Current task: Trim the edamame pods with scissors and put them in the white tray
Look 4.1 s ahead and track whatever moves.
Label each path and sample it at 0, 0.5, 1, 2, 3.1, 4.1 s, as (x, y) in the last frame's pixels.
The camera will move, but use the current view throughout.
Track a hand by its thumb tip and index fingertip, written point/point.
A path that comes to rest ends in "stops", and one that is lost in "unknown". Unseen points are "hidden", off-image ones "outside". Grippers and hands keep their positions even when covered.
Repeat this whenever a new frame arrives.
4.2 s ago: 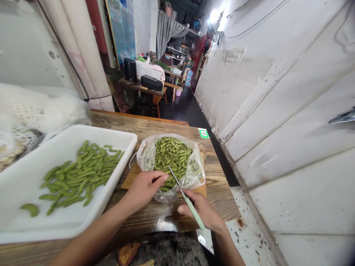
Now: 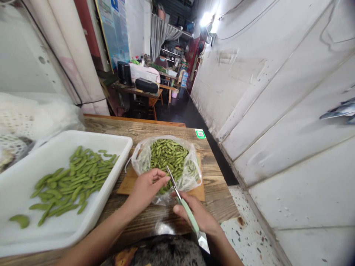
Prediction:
scissors with pale green handles: (180, 199) (180, 197) (183, 192) (181, 199) (182, 197) (185, 193)
green edamame pod: (166, 177) (132, 185) (87, 196) stops
left hand: (170, 176)/(167, 179) (145, 166)/(143, 167) unknown
right hand: (173, 208)/(171, 197) (172, 204)/(172, 200) (176, 200)/(176, 194) (172, 208)/(170, 199) (175, 205)/(171, 197) (177, 200)/(177, 193)

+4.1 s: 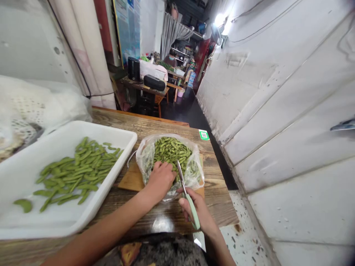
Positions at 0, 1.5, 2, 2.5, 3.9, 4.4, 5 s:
left hand: (172, 175)/(173, 178) (170, 165)/(169, 164) (171, 168)/(170, 168) (170, 167)/(168, 168) (172, 171)/(171, 174) (174, 174)/(172, 177) (174, 176)/(170, 175)

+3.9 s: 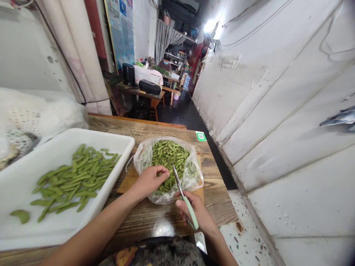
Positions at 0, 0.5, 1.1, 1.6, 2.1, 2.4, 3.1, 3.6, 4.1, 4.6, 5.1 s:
green edamame pod: (165, 174) (166, 177) (163, 177) (168, 175) (171, 175) (157, 172) hidden hidden hidden hidden hidden
green edamame pod: hidden hidden hidden hidden hidden hidden hidden (169, 172) (170, 175) (165, 169) (160, 172)
left hand: (171, 173)/(170, 176) (173, 175)/(171, 179) (172, 178)/(169, 178) (173, 172)/(168, 175) (174, 174)/(167, 178) (158, 171)/(152, 175) (158, 178)/(157, 184) (166, 173)/(170, 170) (170, 177)/(171, 174) (168, 172)/(164, 169) (167, 169)/(163, 170)

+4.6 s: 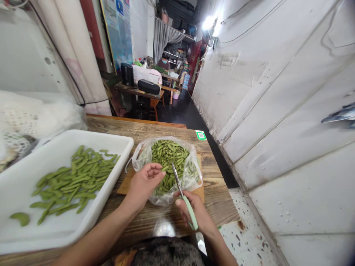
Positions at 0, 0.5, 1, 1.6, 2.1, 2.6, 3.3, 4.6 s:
green edamame pod: (165, 169) (159, 172) (165, 174) (165, 178) hidden hidden hidden hidden
left hand: (167, 172)/(164, 169) (167, 170)/(162, 170) (170, 173)/(166, 179) (166, 177)/(164, 186) (156, 177)/(153, 180) (163, 181)/(163, 185) (171, 177)/(170, 178) (171, 174)/(167, 173)
right hand: (176, 200)/(175, 197) (175, 202)/(174, 196) (172, 208)/(172, 198) (171, 208)/(172, 204) (175, 203)/(173, 194) (174, 206)/(174, 196) (175, 205)/(174, 195) (176, 203)/(175, 197)

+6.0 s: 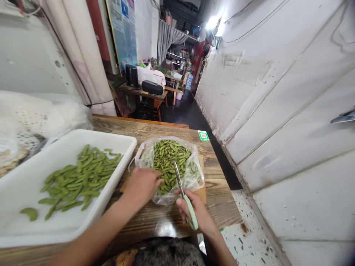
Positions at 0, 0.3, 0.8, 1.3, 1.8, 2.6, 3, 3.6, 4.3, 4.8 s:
left hand: (159, 179)/(158, 181) (160, 180)/(159, 184) (172, 177)/(172, 177) (172, 177)/(170, 176) (171, 171)/(163, 170) (127, 164)/(126, 161) (161, 169)/(161, 172) (166, 170)/(167, 174) (169, 167)/(169, 166) (170, 171)/(170, 170)
right hand: (177, 200)/(175, 196) (178, 201)/(177, 196) (175, 209)/(173, 198) (176, 204)/(174, 199) (176, 203)/(171, 197) (178, 199)/(176, 196) (178, 199)/(176, 195) (176, 203)/(175, 198) stops

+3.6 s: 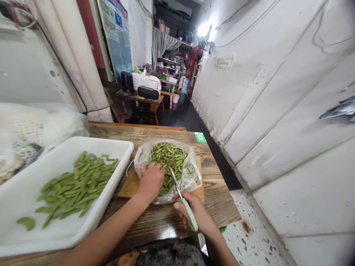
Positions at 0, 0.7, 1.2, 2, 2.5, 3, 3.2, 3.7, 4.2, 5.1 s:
green edamame pod: hidden (163, 170) (167, 170) (165, 171) (166, 174) (130, 162) hidden hidden hidden hidden
left hand: (163, 172)/(164, 176) (166, 169)/(166, 168) (167, 172)/(167, 171) (168, 172)/(165, 171) (170, 172)/(165, 174) (132, 164)/(131, 162) (122, 163)/(121, 160) (169, 174)/(170, 178) (167, 173)/(168, 171) (166, 172)/(165, 170)

